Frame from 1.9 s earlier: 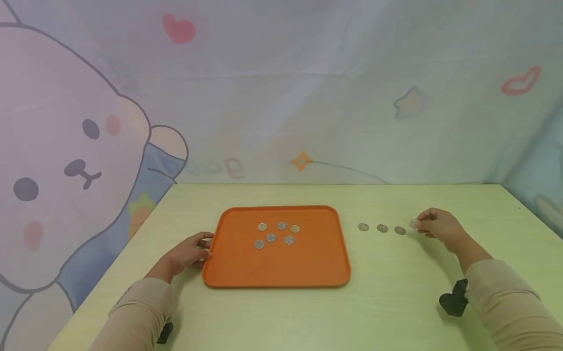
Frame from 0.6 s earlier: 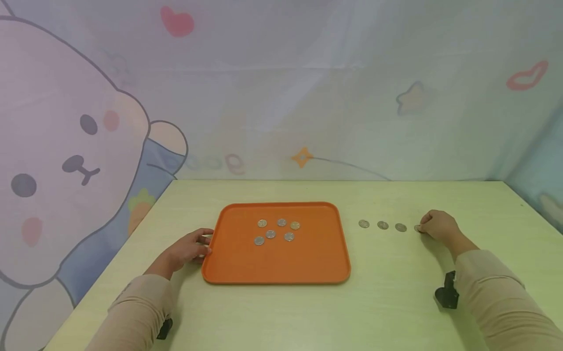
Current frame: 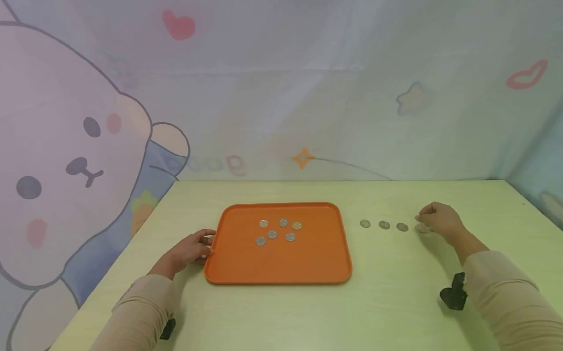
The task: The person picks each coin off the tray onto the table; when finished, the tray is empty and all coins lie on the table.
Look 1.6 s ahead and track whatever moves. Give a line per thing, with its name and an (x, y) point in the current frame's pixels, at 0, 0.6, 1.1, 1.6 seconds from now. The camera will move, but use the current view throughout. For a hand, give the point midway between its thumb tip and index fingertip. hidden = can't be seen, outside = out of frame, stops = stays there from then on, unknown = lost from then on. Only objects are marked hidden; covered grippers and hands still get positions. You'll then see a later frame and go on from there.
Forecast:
right hand: (407, 214) (378, 206) (349, 205) unknown

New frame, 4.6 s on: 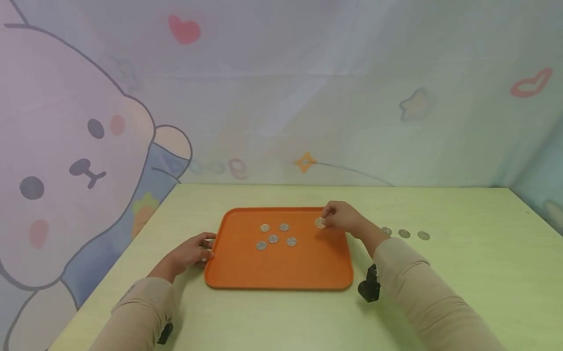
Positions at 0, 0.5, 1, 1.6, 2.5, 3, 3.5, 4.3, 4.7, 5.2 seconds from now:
gold coin: (320, 223) (350, 218) (388, 221) (429, 227) (442, 237) stops
right hand: (318, 217) (346, 213) (381, 216) (419, 222) (432, 233) (432, 232) (426, 220) (372, 218) (347, 223) (314, 232)

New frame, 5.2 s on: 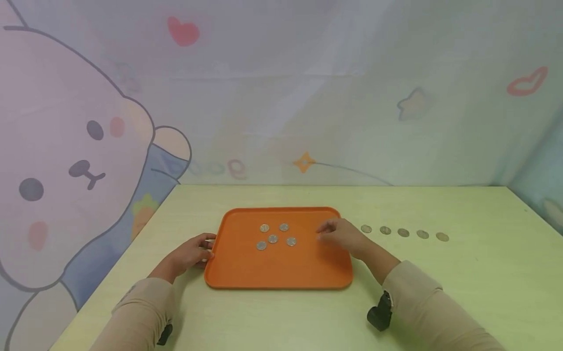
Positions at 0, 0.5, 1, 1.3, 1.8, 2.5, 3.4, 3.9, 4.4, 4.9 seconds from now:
silver coin: (291, 241) (291, 241) (291, 241) (290, 241) (290, 244) (287, 241) (307, 240) (340, 235) (368, 240) (374, 244)
right hand: (314, 232) (294, 234) (288, 234) (289, 236) (289, 238) (286, 234) (304, 233) (335, 231) (362, 234) (367, 237)

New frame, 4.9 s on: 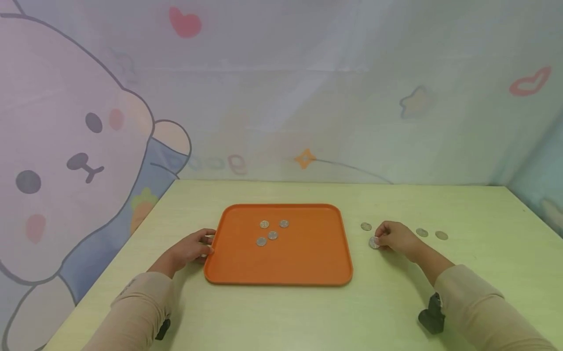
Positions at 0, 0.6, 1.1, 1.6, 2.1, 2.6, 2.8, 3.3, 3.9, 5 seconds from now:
right hand: (366, 235) (364, 238) (364, 236) (349, 226) (325, 228) (301, 230) (295, 226) (286, 216) (280, 219) (290, 212)

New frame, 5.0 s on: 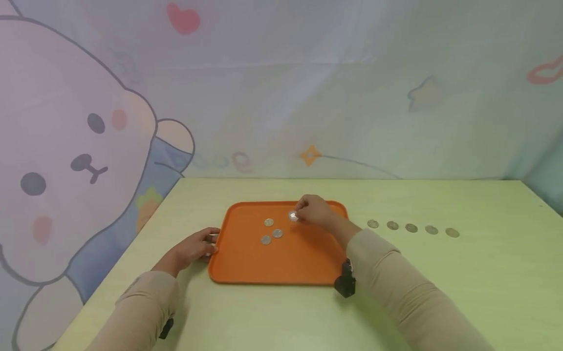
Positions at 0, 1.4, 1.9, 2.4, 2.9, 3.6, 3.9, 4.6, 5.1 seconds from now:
silver coin: (294, 215) (354, 222) (383, 225) (397, 240) (400, 246) stops
right hand: (294, 210) (349, 216) (376, 219) (389, 231) (391, 238) (390, 234) (383, 229) (335, 231) (306, 232)

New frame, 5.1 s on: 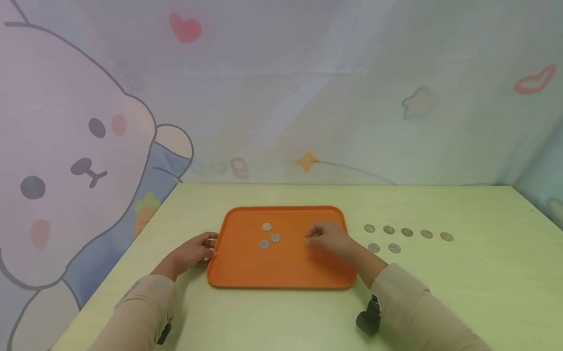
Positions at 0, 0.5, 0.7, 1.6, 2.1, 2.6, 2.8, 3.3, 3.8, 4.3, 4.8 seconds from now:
silver coin: (275, 238) (275, 238) (275, 238) (275, 239) (277, 237) (281, 241) (287, 242) (310, 246) (352, 241) (396, 241) (418, 246)
right hand: (304, 236) (287, 235) (283, 231) (274, 235) (278, 230) (282, 232) (287, 232) (308, 237) (346, 234) (388, 234) (406, 237)

